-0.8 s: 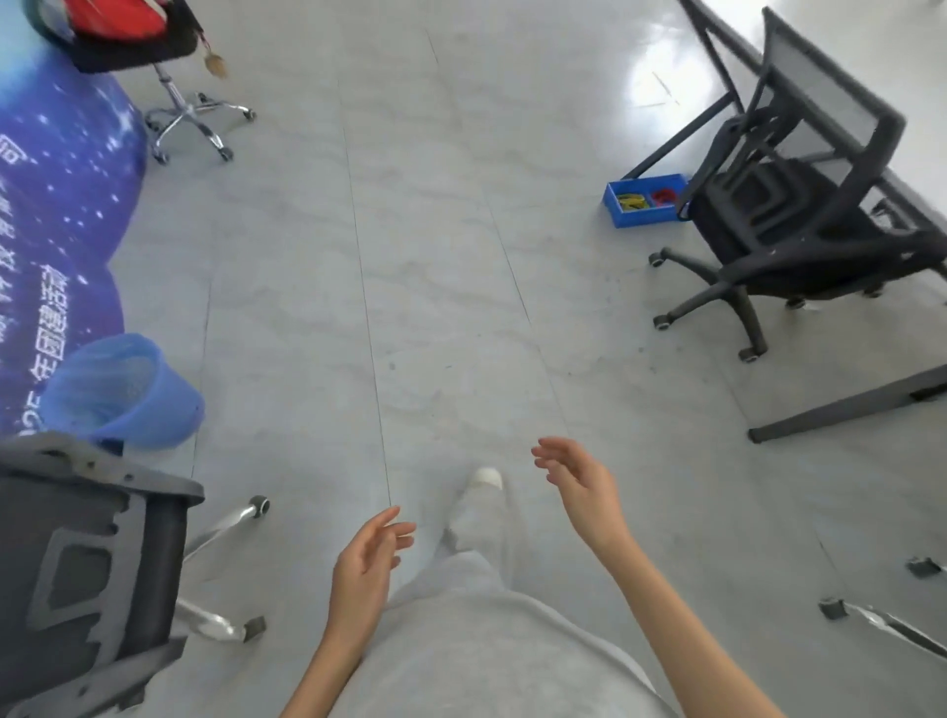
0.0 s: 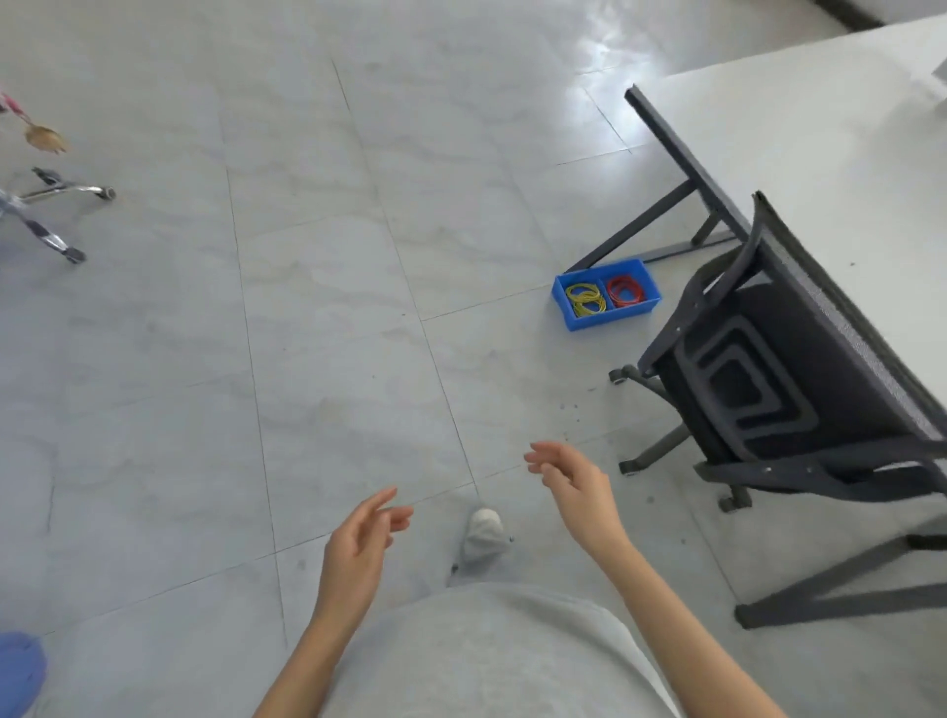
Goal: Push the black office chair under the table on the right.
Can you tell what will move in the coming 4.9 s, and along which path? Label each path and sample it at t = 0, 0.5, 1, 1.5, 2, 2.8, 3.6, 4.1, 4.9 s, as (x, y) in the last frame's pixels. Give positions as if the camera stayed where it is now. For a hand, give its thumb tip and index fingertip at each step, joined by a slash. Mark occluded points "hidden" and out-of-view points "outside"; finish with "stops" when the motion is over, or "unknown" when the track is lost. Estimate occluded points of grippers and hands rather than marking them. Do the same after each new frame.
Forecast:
blue tray with red and yellow cables: (607, 295) (607, 295) (607, 295) (607, 295) (607, 295) (605, 294) (580, 307) (549, 328) (544, 344)
left hand: (391, 507)/(401, 491) (410, 225)/(424, 214) (500, 41)/(510, 45) (527, 26)/(539, 27) (558, 99)/(562, 109) (560, 278)/(558, 281) (532, 294)/(530, 295) (514, 310)/(515, 322) (566, 283)/(557, 287)
right hand: (548, 470)/(530, 450) (529, 229)/(516, 215) (568, 129)/(562, 116) (590, 59)/(592, 53) (547, 144)/(556, 138) (546, 305)/(550, 302) (534, 322)/(534, 326) (517, 339)/(515, 341) (536, 365)/(526, 357)

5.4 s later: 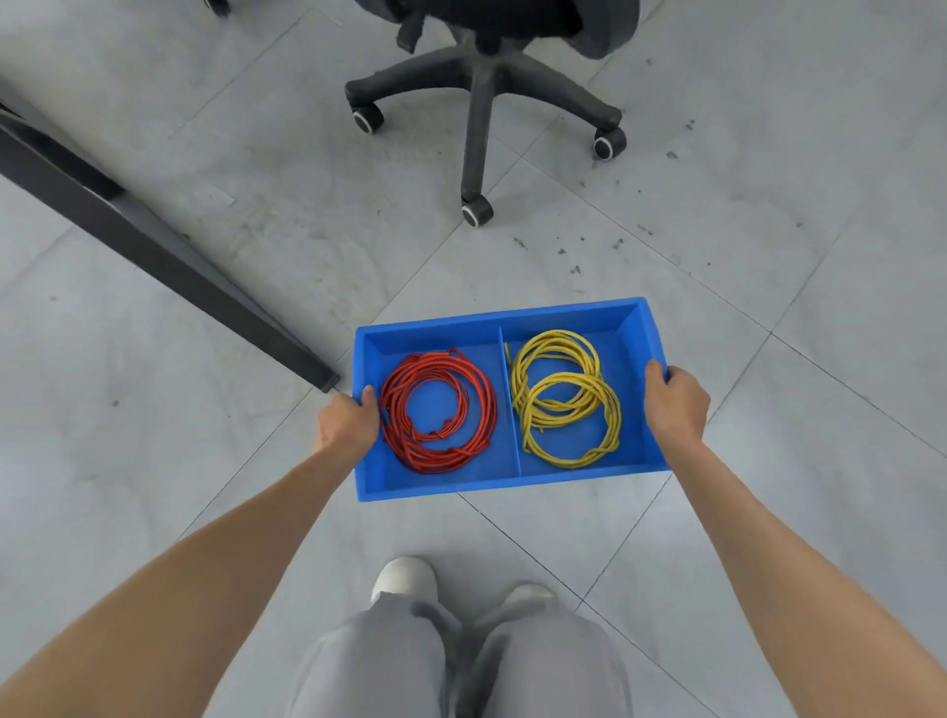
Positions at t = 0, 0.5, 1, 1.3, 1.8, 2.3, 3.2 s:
left hand: (366, 384)/(359, 414) outside/(14, 399) unknown

